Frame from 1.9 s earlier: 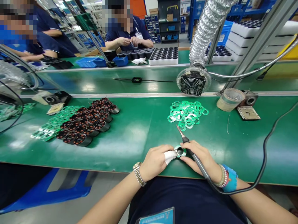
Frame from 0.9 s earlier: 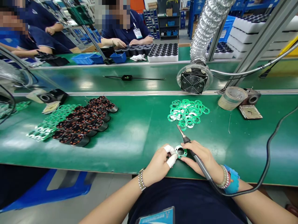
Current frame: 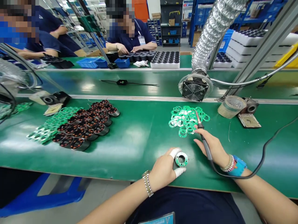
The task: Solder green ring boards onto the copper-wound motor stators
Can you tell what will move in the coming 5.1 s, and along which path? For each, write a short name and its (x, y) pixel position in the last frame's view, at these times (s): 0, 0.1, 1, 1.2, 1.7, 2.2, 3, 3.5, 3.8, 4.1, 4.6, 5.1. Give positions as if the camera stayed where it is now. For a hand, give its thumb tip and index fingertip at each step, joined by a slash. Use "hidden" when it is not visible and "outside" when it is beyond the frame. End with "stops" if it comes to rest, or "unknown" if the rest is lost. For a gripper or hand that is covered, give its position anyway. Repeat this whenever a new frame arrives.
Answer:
soldering iron: (205, 142) (198, 137) (196, 136) (194, 143) (196, 172) (194, 169) (218, 171) (215, 172) (214, 172) (215, 173) (224, 164) (252, 125)
stator with green ring board attached: (176, 148) (176, 147) (151, 91) stops
copper-wound motor stator: (114, 112) (114, 112) (112, 112) (112, 112) (163, 168) (166, 173) (171, 168) (171, 166) (170, 166) (170, 166) (170, 166) (171, 168)
green ring board: hidden hidden (184, 133) (187, 139) (186, 163) stops
right hand: (195, 142)/(193, 133) (192, 136)/(189, 128) (190, 137)/(186, 129) (189, 144)/(184, 136) (187, 171)/(182, 163) (182, 165)/(179, 156) (207, 170)/(201, 165) (203, 170)/(198, 168) (203, 171)/(198, 168) (203, 171)/(198, 169) (214, 163)/(210, 160) (241, 119)/(240, 113)

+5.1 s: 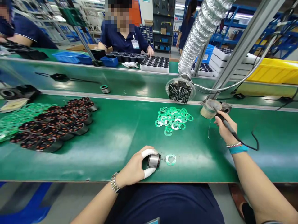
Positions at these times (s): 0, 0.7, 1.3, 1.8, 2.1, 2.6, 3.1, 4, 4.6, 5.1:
soldering iron: (224, 122) (189, 160) (194, 161) (191, 156) (190, 156) (173, 158) (173, 156) (178, 154) stops
copper-wound motor stator: (154, 161) (157, 173) (159, 166) (163, 161) stops
green ring board: (171, 159) (178, 164) (181, 163) (180, 154) (176, 159) (164, 159) (164, 161) (159, 162) stops
left hand: (152, 167)/(157, 156) (152, 180)/(161, 168) (158, 174)/(160, 159) (166, 171)/(164, 154) (167, 170)/(163, 155) (164, 170)/(158, 152) (166, 172)/(163, 163) (157, 169)/(159, 163) (159, 170)/(159, 164) (160, 170)/(160, 165)
right hand: (216, 117)/(216, 112) (176, 164)/(175, 151) (185, 167)/(182, 154) (180, 155)/(181, 147) (177, 167)/(178, 150) (163, 169)/(160, 152) (164, 171)/(159, 154) (168, 156)/(167, 148) (169, 157)/(167, 148) (170, 154)/(167, 148)

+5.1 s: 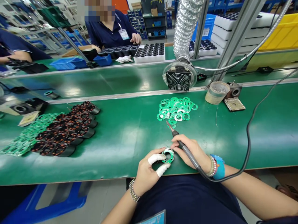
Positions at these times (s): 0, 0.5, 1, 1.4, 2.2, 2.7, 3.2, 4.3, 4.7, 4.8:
soldering iron: (185, 148) (181, 157) (181, 157) (181, 159) (179, 155) (175, 157) (194, 159) stops
left hand: (167, 164)/(166, 160) (167, 167)/(167, 156) (149, 153)/(154, 154) (157, 153)/(161, 152) (166, 155)/(162, 156) (162, 155)/(159, 155) (161, 156)/(159, 156) (161, 158)/(158, 158) stops
right hand: (175, 148)/(171, 143) (171, 162)/(166, 151) (171, 161)/(166, 151) (171, 161)/(167, 150) (170, 155)/(164, 149) (167, 155)/(161, 152) (182, 158)/(175, 158) stops

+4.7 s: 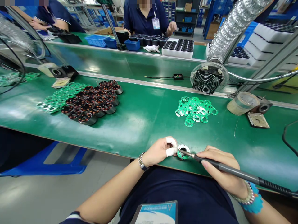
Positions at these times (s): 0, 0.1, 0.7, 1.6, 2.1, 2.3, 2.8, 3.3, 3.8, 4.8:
soldering iron: (218, 166) (220, 165) (198, 157) (197, 159) (196, 161) (215, 163) (219, 167) (213, 160) (200, 160) (200, 163)
left hand: (179, 152)/(176, 152) (180, 152)/(175, 151) (179, 151)/(175, 150) (184, 154)/(180, 154) (182, 154)/(179, 155) (181, 154)/(178, 156) (180, 154)/(177, 155) (180, 154)/(177, 156) (180, 156)/(178, 155) (181, 155)/(179, 157)
right hand: (204, 160)/(197, 158) (205, 159)/(198, 157) (187, 158)/(180, 147) (187, 152)/(182, 147) (188, 155)/(181, 151) (200, 158)/(194, 152) (204, 162)/(198, 160) (198, 157)/(193, 150) (186, 158)/(186, 146) (189, 157)/(184, 154)

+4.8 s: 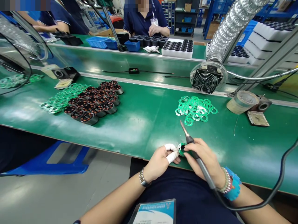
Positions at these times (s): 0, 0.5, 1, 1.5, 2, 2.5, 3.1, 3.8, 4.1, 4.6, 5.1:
soldering iron: (198, 160) (218, 166) (220, 161) (200, 150) (200, 150) (200, 151) (200, 151) (200, 152) (199, 153) (199, 153) (198, 156)
left hand: (181, 153)/(178, 155) (179, 151)/(178, 155) (179, 152)/(177, 154) (178, 151)/(177, 153) (177, 152)/(178, 156) (175, 153)/(176, 156) (175, 152)/(178, 153) (178, 151)/(179, 153) (177, 150)/(178, 151) (171, 149)/(177, 139) (172, 151)/(176, 149)
right hand: (189, 154)/(183, 151) (206, 163)/(199, 160) (204, 156)/(199, 151) (186, 154)/(185, 142) (186, 153)/(185, 142) (186, 154)/(186, 142) (186, 154)/(186, 142) (186, 154)/(186, 143) (186, 153)/(185, 144) (185, 153)/(184, 143) (185, 156)/(184, 145)

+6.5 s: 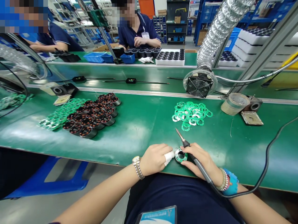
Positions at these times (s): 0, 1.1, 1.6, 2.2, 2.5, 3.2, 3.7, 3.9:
soldering iron: (196, 161) (195, 162) (193, 163) (194, 163) (194, 163) (203, 156) (198, 162) (199, 162)
left hand: (171, 156)/(173, 156) (177, 154)/(173, 157) (169, 165)/(176, 154) (176, 155)/(177, 157) (176, 155)/(176, 155) (177, 160)/(178, 157) (177, 155)/(177, 159) (175, 158)/(177, 156)
right hand: (184, 161)/(181, 153) (183, 162)/(181, 154) (183, 161)/(180, 155) (182, 161)/(181, 154) (183, 162)/(181, 155) (190, 163)/(186, 148) (187, 162)/(184, 153) (186, 162)/(184, 153)

